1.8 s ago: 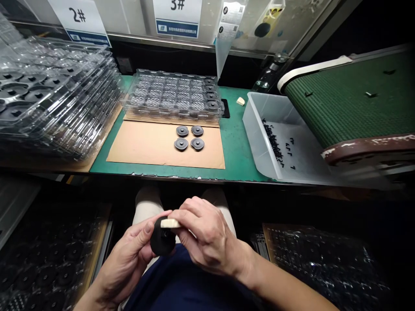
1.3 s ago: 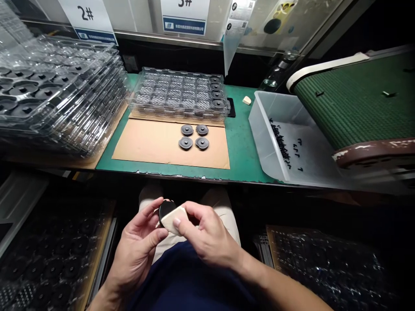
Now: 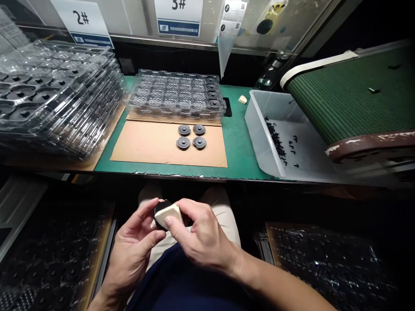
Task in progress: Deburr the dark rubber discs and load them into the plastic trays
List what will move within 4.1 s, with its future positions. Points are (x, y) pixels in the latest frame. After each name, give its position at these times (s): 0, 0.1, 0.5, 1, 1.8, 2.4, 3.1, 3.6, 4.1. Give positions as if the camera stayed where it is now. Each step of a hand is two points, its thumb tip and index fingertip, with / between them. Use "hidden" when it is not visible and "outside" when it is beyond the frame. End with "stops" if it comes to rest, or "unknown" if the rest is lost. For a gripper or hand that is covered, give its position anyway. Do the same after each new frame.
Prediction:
dark rubber disc: (165, 215) (159, 212) (160, 222) (171, 246) (169, 219) (168, 226) (146, 195) (54, 94) (57, 62)
cream deburring block: (168, 216) (167, 219) (173, 212) (163, 236) (181, 234) (191, 233) (206, 173) (229, 157) (230, 159)
left hand: (164, 226)/(153, 199) (161, 225)/(148, 198) (155, 229)/(152, 202) (161, 242)/(167, 214) (166, 215)/(166, 197) (168, 207)/(171, 209) (140, 191)/(144, 188) (41, 84)/(38, 81) (50, 46)/(49, 52)
right hand: (171, 221)/(181, 231) (171, 222)/(182, 230) (176, 215)/(184, 222) (172, 232)/(162, 225) (178, 217)/(183, 233) (174, 227)/(182, 241) (210, 173)/(207, 172) (223, 163)/(222, 157) (225, 164)/(223, 159)

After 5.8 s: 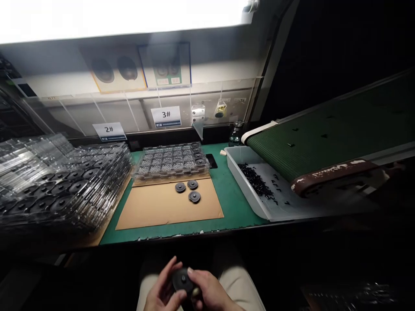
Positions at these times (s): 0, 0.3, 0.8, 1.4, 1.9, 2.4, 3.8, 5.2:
cream deburring block: hidden hidden (187, 271) (185, 272) (181, 271) (174, 275) (171, 281) (168, 266)
dark rubber disc: (183, 281) (174, 273) (166, 287) (163, 286) (168, 294) (168, 301) (157, 280) (153, 273)
right hand: (184, 265)/(184, 287) (182, 269)/(180, 287) (187, 279)/(187, 285) (189, 278)/(196, 289) (184, 280)/(188, 287) (180, 281)/(176, 280) (172, 281)/(183, 288) (166, 275)/(175, 287)

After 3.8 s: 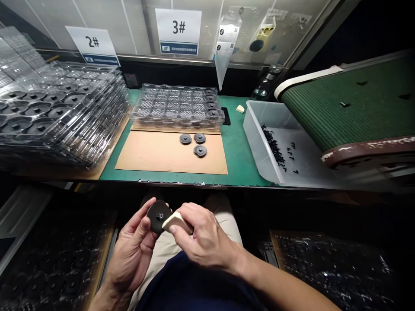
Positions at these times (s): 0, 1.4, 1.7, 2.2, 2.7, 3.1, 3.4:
cream deburring block: (176, 222) (174, 210) (176, 208) (180, 214) (174, 228) (168, 243) (180, 223)
dark rubber disc: (159, 216) (155, 212) (156, 214) (160, 225) (165, 241) (170, 256) (166, 220)
left hand: (149, 214)/(152, 200) (155, 221)/(142, 198) (152, 221)/(145, 199) (147, 218)/(156, 205) (158, 223)/(167, 221) (165, 229)/(173, 233) (160, 224)/(156, 203)
right hand: (177, 222)/(188, 229) (172, 218)/(181, 228) (174, 216)/(185, 227) (180, 225)/(189, 231) (179, 233)/(181, 231) (175, 240)/(166, 236) (178, 221)/(189, 229)

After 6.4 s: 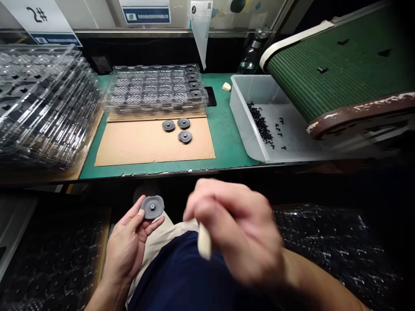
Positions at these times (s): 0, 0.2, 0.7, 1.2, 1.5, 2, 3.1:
cream deburring block: hidden (191, 192) (183, 182) (221, 144) (219, 145) (220, 145) hidden
dark rubber disc: (152, 206) (150, 207) (153, 202) (154, 151) (175, 87) (187, 90) hidden
dark rubber disc: (169, 126) (169, 126) (169, 126) (169, 126) (169, 126) (169, 126) (173, 229)
left hand: (148, 209)/(145, 195) (145, 206)/(137, 193) (145, 201)/(140, 191) (150, 142)/(149, 143) (173, 84)/(172, 85) (178, 102)/(176, 104) (171, 220)/(173, 214)

